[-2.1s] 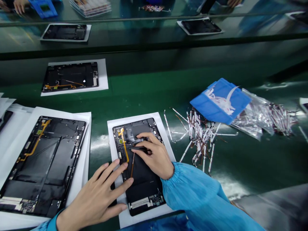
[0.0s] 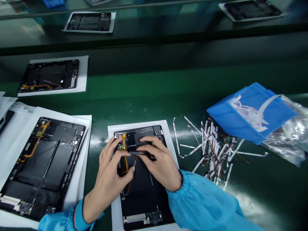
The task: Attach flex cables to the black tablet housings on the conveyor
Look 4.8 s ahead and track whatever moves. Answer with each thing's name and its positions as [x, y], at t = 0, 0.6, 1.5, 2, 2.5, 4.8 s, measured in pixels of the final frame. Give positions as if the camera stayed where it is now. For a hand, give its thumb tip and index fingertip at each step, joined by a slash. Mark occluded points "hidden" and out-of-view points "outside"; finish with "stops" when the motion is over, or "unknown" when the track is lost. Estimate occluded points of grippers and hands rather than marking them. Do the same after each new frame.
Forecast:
black tweezers: [143, 155] [146, 150] [153, 167] [174, 226] outside outside
long black flex cable: [151, 178] [151, 178] [151, 178] [156, 201] [160, 201] hidden
left hand: [128, 162]/[130, 157] [129, 157]/[128, 151] [126, 199]/[130, 191] outside outside unknown
right hand: [141, 150]/[137, 151] [144, 146]/[140, 146] [153, 168]/[151, 171] unknown

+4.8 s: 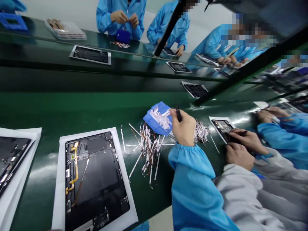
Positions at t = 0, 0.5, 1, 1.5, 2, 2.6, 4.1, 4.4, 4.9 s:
black tweezers: [179, 114] [182, 117] [129, 201] [116, 197] [116, 196] [114, 196] [103, 167] [102, 166] [101, 166]
right hand: [175, 108]/[172, 113] [172, 115]/[170, 116] [132, 179]/[127, 174] [122, 186]/[112, 177] [125, 187]/[111, 176] [125, 186]/[111, 172] [113, 162]/[95, 159] [111, 161]/[95, 158] [111, 161]/[96, 157]

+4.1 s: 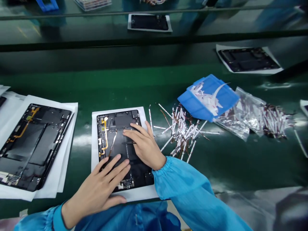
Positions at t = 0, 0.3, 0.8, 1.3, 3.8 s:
black tablet housing on white sheet: [123, 151] [119, 149] [115, 148] [115, 150] [86, 72]
black tweezers: [129, 142] [127, 142] [127, 142] [146, 137] [165, 143]
long black flex cable: [128, 154] [128, 153] [129, 154] [132, 150] hidden
left hand: [126, 201]/[131, 169] [127, 212]/[132, 174] [127, 214]/[131, 177] [112, 116]/[112, 107] [54, 32]/[56, 37]
right hand: [139, 140]/[121, 134] [137, 139]/[121, 134] [137, 138]/[122, 133] [149, 138]/[137, 129] [162, 131]/[153, 130]

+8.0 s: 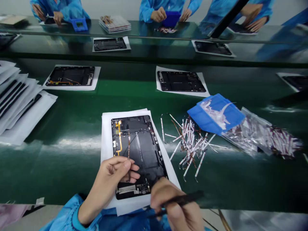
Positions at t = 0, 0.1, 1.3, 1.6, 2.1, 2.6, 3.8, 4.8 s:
black tweezers: [178, 201] [162, 189] [159, 177] [165, 172] [163, 171] [142, 168] [140, 165] [139, 163]
thin copper flex cable: [129, 154] [132, 154] [138, 163] [145, 155] [145, 153] [130, 152] [131, 149] [129, 147]
left hand: [131, 160]/[134, 164] [134, 162]/[137, 165] [123, 190]/[134, 182] [123, 157]/[123, 152] [113, 150]/[111, 148] [111, 167]/[113, 167] stops
right hand: [173, 204]/[150, 211] [150, 187]/[142, 189] [143, 178]/[147, 175] [148, 170]/[153, 170] [146, 167]/[150, 168] [127, 164]/[130, 167] [124, 161]/[125, 164] [124, 161]/[125, 164]

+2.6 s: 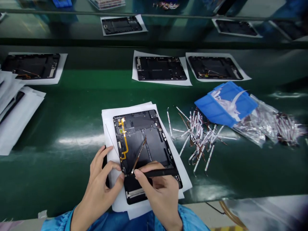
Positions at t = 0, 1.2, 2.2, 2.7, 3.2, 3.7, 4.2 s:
black tweezers: [155, 173] [151, 168] [151, 167] [151, 167] [151, 167] [150, 168] [140, 170]
thin copper flex cable: [139, 155] [138, 150] [136, 149] [138, 150] [138, 149] [136, 151] hidden
left hand: [117, 171]/[119, 171] [118, 170]/[119, 171] [118, 169]/[119, 171] [118, 169]/[119, 171] [118, 168]/[119, 171] [118, 170]/[120, 173] [113, 192]/[120, 191]
right hand: [137, 169]/[141, 173] [133, 166]/[135, 169] [133, 166]/[135, 169] [134, 164]/[135, 168] [132, 166]/[134, 167] [132, 166]/[134, 167] [134, 168]/[131, 168]

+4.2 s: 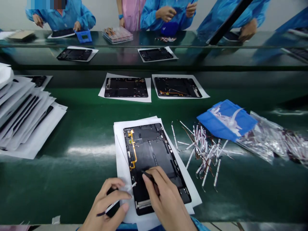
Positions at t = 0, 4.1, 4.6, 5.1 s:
black tablet housing on white sheet: [126, 87] [91, 85] [69, 152] [73, 146]
black tweezers: [150, 178] hidden [156, 173] [162, 176]
left hand: [124, 200]/[130, 199] [67, 79]/[68, 81] [56, 168]/[53, 163] [66, 203]/[40, 195]

